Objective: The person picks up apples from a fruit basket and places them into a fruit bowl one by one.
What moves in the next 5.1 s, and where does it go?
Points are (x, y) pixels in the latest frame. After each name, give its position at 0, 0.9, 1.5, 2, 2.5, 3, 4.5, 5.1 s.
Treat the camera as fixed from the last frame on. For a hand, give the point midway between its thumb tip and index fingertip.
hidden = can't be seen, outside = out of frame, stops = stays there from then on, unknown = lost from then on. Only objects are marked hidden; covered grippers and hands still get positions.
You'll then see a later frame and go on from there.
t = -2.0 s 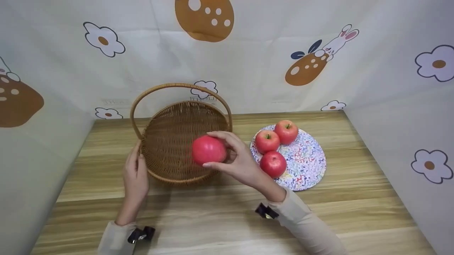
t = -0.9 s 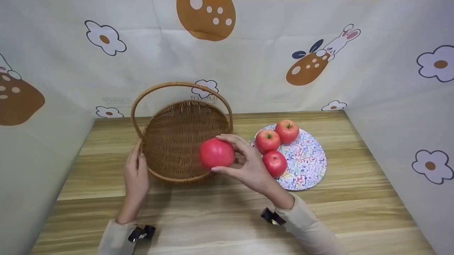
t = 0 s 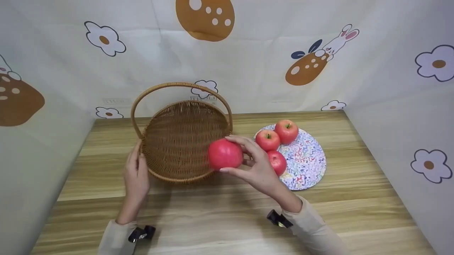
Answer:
red apple: (225, 154) (236, 153) (243, 150) (248, 149) (254, 147) (261, 146) (281, 143) (291, 142)
right hand: (220, 155) (231, 154) (238, 151) (244, 150) (251, 148) (257, 147) (278, 144) (288, 142)

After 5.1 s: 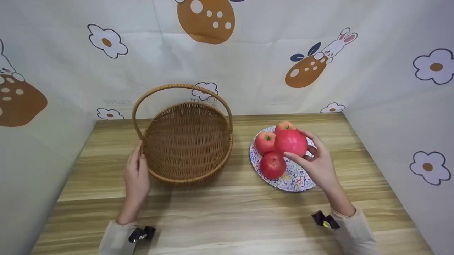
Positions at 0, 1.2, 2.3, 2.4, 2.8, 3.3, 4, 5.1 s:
red apple: (291, 143) (299, 140) (304, 143) (305, 143) (305, 146) (303, 150) (301, 155) (297, 154)
right hand: (288, 143) (297, 139) (302, 140) (302, 141) (301, 145) (298, 150) stops

